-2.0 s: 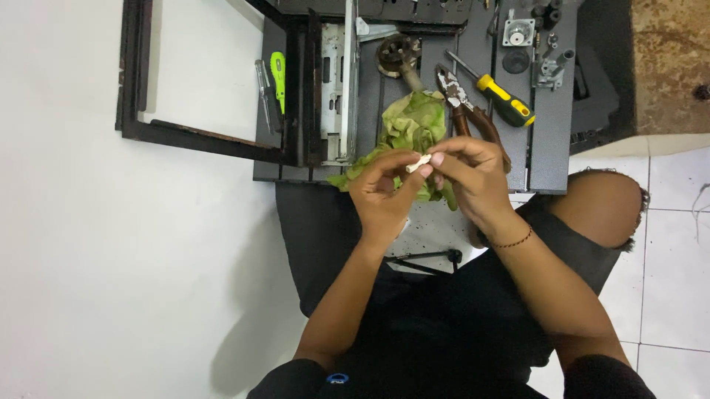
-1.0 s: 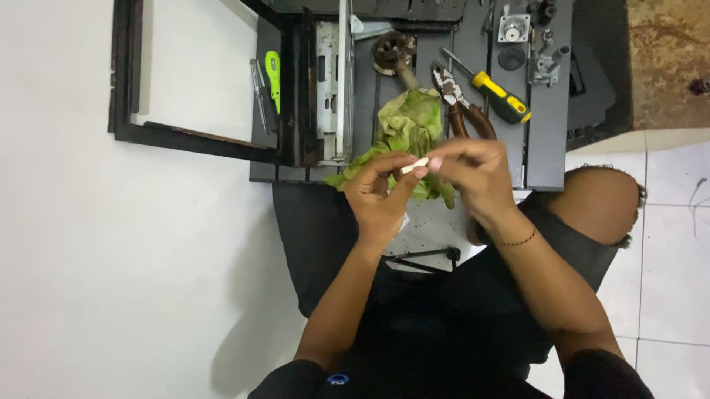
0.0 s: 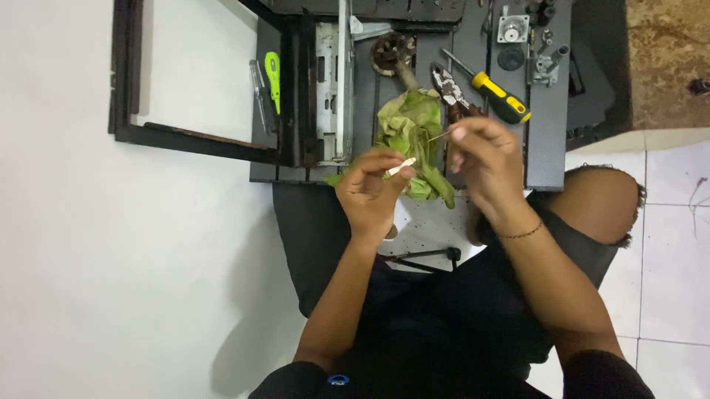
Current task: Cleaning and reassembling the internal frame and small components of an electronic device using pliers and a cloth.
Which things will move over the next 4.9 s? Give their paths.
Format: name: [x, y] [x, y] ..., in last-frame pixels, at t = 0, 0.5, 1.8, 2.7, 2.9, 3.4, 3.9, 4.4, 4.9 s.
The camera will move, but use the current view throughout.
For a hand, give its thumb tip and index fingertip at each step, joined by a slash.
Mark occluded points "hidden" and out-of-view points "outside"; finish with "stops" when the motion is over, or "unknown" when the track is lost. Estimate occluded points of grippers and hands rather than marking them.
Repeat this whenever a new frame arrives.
small white ceramic tube: [402, 166] [413, 174] [419, 176] [426, 172] [429, 172] stops
thin metal needle: [440, 135] [442, 179] [425, 176] [436, 168] [438, 169] [436, 175] [435, 172] [437, 176] [442, 174]
left hand: [414, 167]/[402, 160] [419, 166]/[415, 159] [417, 169]/[422, 165] [428, 170]/[431, 164] [429, 172]/[433, 164] [431, 170]/[437, 161] [428, 170]/[432, 163] [430, 172]/[433, 165] [434, 174]/[433, 165]
right hand: [455, 133]/[452, 131] [449, 173]/[455, 178] [432, 168]/[437, 171] [441, 162]/[447, 165] [443, 164]/[449, 164] [445, 163]/[452, 165] [441, 165]/[445, 169] [442, 167]/[449, 172] [449, 167]/[457, 172]

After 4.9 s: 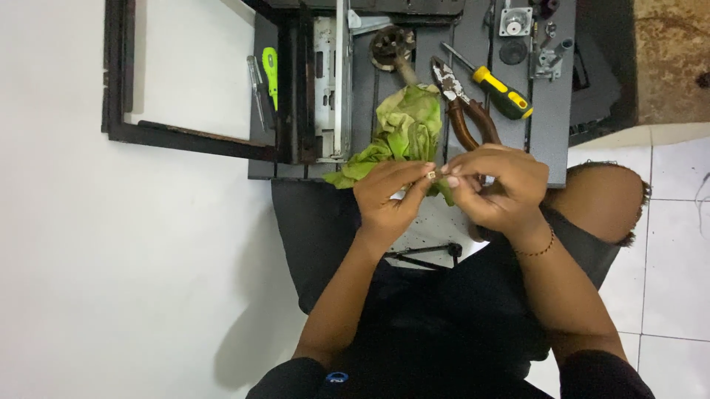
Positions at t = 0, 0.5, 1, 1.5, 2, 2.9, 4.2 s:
small white ceramic tube: [429, 175] [427, 176] [429, 173] [428, 158] [419, 135] [420, 137] [429, 139]
thin metal needle: [440, 173] [434, 174] [434, 171] hidden hidden [418, 134] [430, 133]
left hand: [432, 173]/[431, 164] [429, 172]/[429, 164] [430, 170]/[431, 164] [427, 160]/[433, 146] [416, 132]/[423, 116] [419, 135]/[421, 127] [427, 135]/[429, 132]
right hand: [447, 165]/[455, 171] [441, 165]/[447, 173] [436, 164]/[440, 166] [433, 145]/[436, 146] [430, 129]/[431, 129] [423, 128]/[425, 127] [435, 131]/[434, 129]

